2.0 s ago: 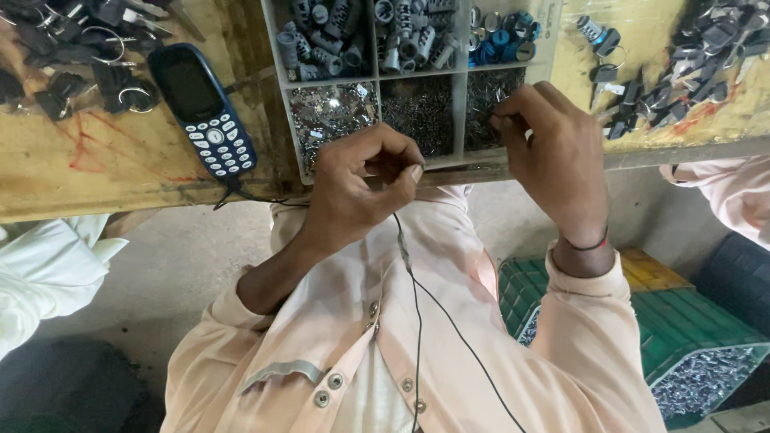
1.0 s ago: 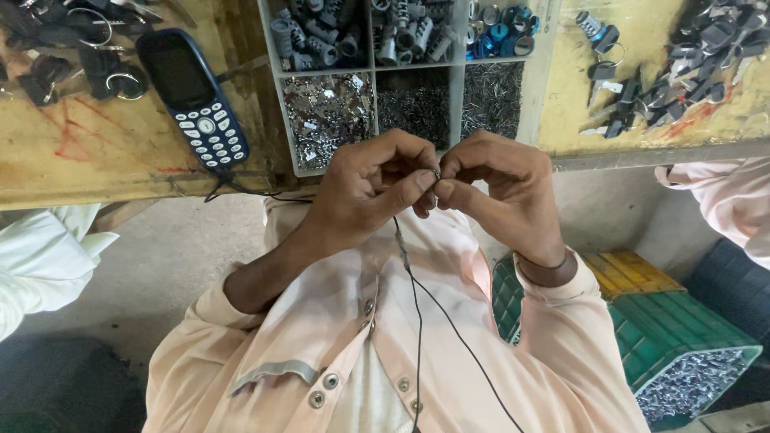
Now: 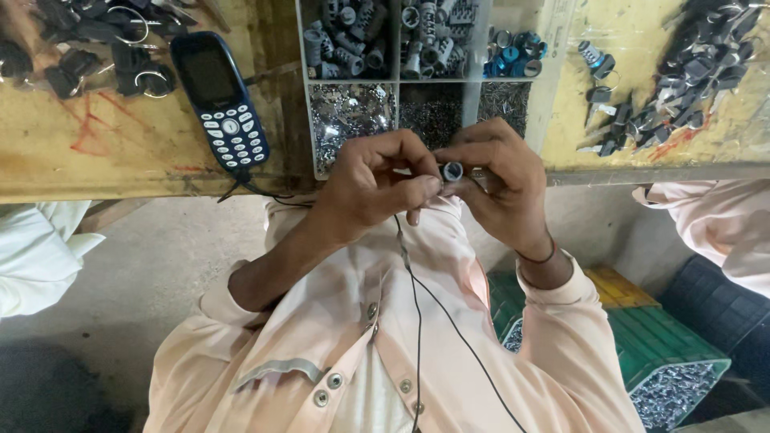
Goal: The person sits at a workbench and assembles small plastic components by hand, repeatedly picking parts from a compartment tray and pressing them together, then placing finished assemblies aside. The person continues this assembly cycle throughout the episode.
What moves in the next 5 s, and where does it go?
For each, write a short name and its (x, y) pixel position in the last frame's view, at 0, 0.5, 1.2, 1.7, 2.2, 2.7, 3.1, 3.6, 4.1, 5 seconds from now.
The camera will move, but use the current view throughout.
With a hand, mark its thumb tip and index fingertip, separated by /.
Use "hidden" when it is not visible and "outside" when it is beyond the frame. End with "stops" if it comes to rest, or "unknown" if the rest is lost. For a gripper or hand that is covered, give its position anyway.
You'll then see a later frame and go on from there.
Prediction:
pair of black keys on a ring with a blue-capped lock cylinder: (600, 75) (600, 75) (600, 75) (600, 75) (600, 75) (600, 75) (600, 75) (605, 107) (440, 143) hidden
grey lock cylinder: (452, 172) (435, 173) (436, 181) (426, 170) (426, 157) (439, 168) (424, 186) (427, 174) hidden hidden
blue lock cap: hidden hidden hidden hidden (467, 143) (453, 167) (429, 189) (440, 176) hidden hidden
left hand: (431, 185)/(431, 180) (431, 178)/(418, 177) (427, 191)/(430, 177) (423, 177)/(423, 166) (422, 172)/(423, 163) (426, 192)/(432, 176) (423, 196)/(436, 167) (423, 180)/(444, 157) (423, 177)/(424, 148) (361, 143)/(348, 140)
right hand: (447, 179)/(455, 149) (466, 173)/(442, 157) (500, 25)/(501, 22) (496, 32)/(498, 33) (476, 152)/(476, 117) (462, 171)/(460, 158) (424, 183)/(439, 152) (583, 109)/(621, 96) (428, 201)/(470, 156) (421, 139)/(433, 127)

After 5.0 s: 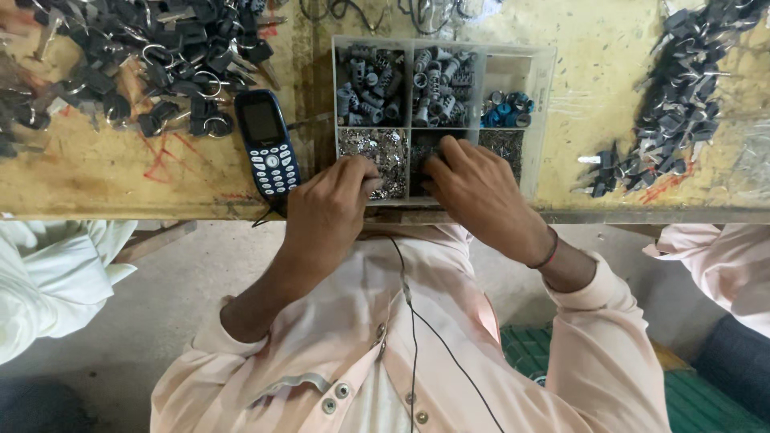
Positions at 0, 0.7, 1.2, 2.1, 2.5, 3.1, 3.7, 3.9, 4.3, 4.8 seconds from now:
grey lock cylinder: hidden hidden hidden hidden hidden hidden hidden hidden (460, 124) (449, 202)
left hand: (378, 184)/(366, 181) (406, 191)/(407, 176) (431, 188)/(435, 174) (430, 196)/(429, 183) (430, 196)/(430, 187) (440, 210)/(443, 200) (430, 221)/(433, 212) (424, 219)/(430, 214) (426, 196)/(430, 193) (436, 207)/(426, 206)
right hand: (431, 182)/(442, 172) (429, 183)/(437, 173) (454, 189)/(451, 190) (449, 200)/(459, 185) (491, 179)/(500, 172) (451, 221)/(459, 216) (444, 221)/(446, 217) (464, 155)/(467, 149) (462, 133)/(472, 107) (460, 199)/(451, 185)

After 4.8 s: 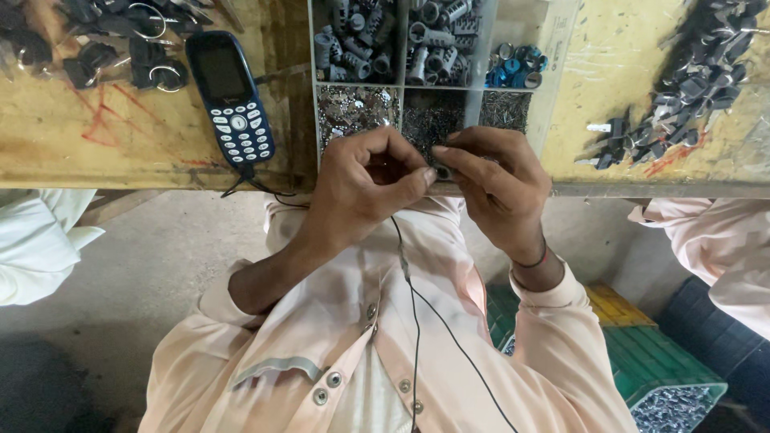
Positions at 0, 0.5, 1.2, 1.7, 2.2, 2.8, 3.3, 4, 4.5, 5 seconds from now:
pair of black keys on a ring: (614, 142) (614, 142) (614, 142) (614, 142) (614, 142) (597, 149) (486, 183) (581, 103) stops
grey lock cylinder: (442, 171) (437, 159) (432, 180) (439, 162) (439, 173) (415, 165) (437, 182) (609, 69) stops
blue lock cap: hidden hidden hidden (479, 152) (443, 174) (425, 169) (447, 185) (596, 79) stops
left hand: (428, 176)/(417, 174) (434, 170)/(430, 141) (424, 187)/(428, 173) (427, 182)/(435, 168) (427, 193)/(425, 177) (407, 176)/(416, 154) (427, 190)/(438, 167) (354, 150)/(345, 140) (357, 164)/(352, 156) (405, 158)/(410, 138)
right hand: (454, 167)/(445, 152) (434, 177)/(446, 135) (513, 38)/(510, 33) (487, 152)/(484, 131) (449, 173)/(461, 169) (595, 134)/(603, 125) (465, 180)/(475, 162) (563, 123)/(595, 75) (414, 150)/(423, 139) (437, 165)/(443, 154)

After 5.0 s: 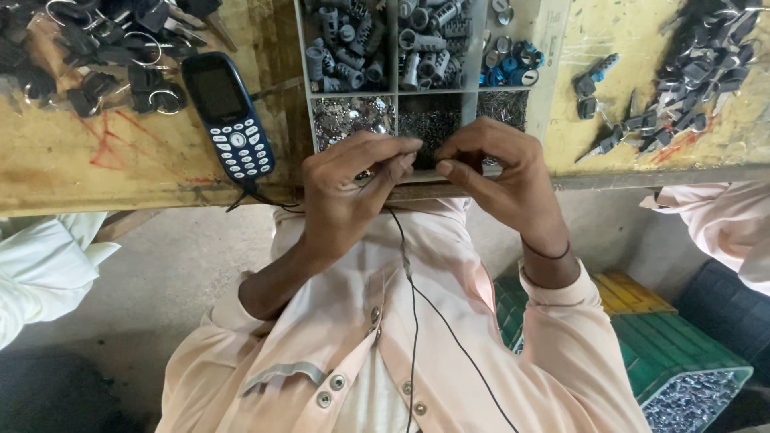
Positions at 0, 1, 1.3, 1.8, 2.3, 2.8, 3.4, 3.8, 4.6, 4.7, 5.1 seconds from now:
left hand: (406, 161)/(409, 140) (404, 205)/(423, 178) (409, 205)/(423, 180) (412, 181)/(416, 170) (418, 192)/(424, 176) (422, 186)/(426, 169) (422, 192)/(425, 176) (415, 197)/(421, 179) (414, 198)/(413, 189) (405, 183)/(403, 176) (423, 190)/(420, 177)
right hand: (439, 166)/(444, 154) (438, 190)/(437, 178) (435, 192)/(437, 178) (433, 188)/(435, 175) (439, 190)/(443, 182) (456, 176)/(457, 167) (446, 182)/(447, 169) (441, 182)/(445, 168) (483, 155)/(493, 150) (493, 143)/(503, 138) (453, 194)/(459, 184)

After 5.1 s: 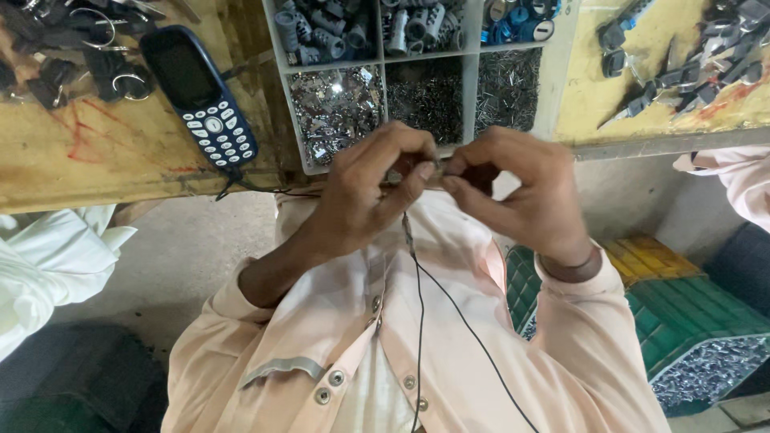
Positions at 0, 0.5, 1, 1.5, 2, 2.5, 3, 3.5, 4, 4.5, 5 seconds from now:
grey lock cylinder: hidden hidden hidden hidden (462, 59) (445, 157) (428, 151) (430, 154) (432, 158) (442, 150) (422, 180)
blue lock cap: hidden hidden hidden hidden hidden hidden hidden hidden outside (455, 153) (430, 182)
left hand: (425, 167)/(423, 152) (421, 179)/(426, 166) (420, 172)/(432, 167) (417, 183)/(420, 164) (419, 166)/(428, 159) (428, 171)/(426, 168) (425, 158)/(414, 152) (419, 166)/(420, 149) (426, 168)/(425, 156) (434, 178)/(435, 169) (429, 191)/(437, 163)
right hand: (458, 169)/(465, 158) (440, 178)/(450, 167) (442, 165)/(439, 167) (434, 170)/(443, 156) (467, 88)/(472, 72) (466, 149)/(446, 139) (457, 154)/(440, 133) outside outside (467, 158)/(464, 146) (438, 188)/(439, 136)

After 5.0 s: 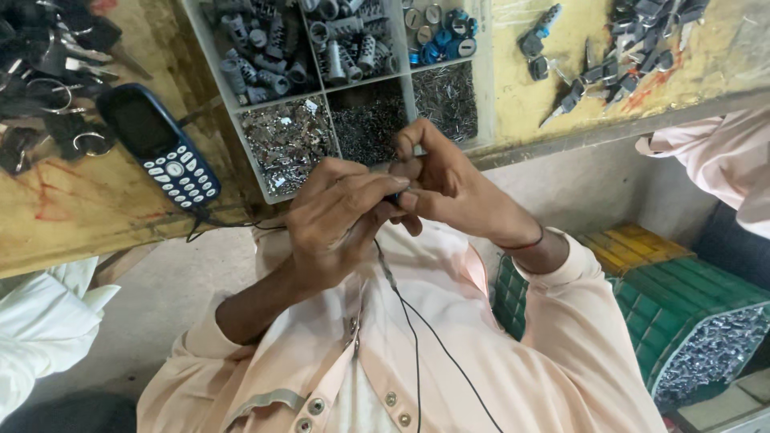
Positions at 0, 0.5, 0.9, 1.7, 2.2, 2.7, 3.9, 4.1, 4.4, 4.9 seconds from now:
pair of black keys on a ring: (534, 57) (573, 59) (424, 141) (408, 149) hidden hidden hidden hidden hidden hidden
grey lock cylinder: (551, 14) (535, 66) (450, 109) (386, 109) hidden hidden hidden hidden hidden hidden
grey lock cylinder: (387, 196) (394, 175) (394, 171) (388, 171) hidden hidden hidden hidden hidden hidden
blue lock cap: (543, 31) (551, 57) (439, 121) (398, 116) hidden hidden hidden hidden hidden hidden
blue lock cap: (396, 197) (408, 174) (402, 169) (402, 168) hidden hidden hidden hidden hidden hidden
left hand: (397, 206)/(397, 178) (394, 179)/(403, 158) (396, 183)/(390, 159) (401, 181)/(391, 155) (328, 156)/(321, 145) (325, 160)/(320, 153) (392, 170)/(402, 164) (384, 170)/(390, 164) (379, 167)/(380, 163) (397, 180)/(392, 173)
right hand: (404, 201)/(397, 153) (563, 69)/(583, 53) (422, 172)/(437, 152) (403, 193)/(428, 135) (398, 132)/(400, 96) (391, 141)/(399, 126) (412, 162)/(415, 143) (435, 133)/(440, 125) (464, 111)/(469, 105) (492, 98)/(488, 95)

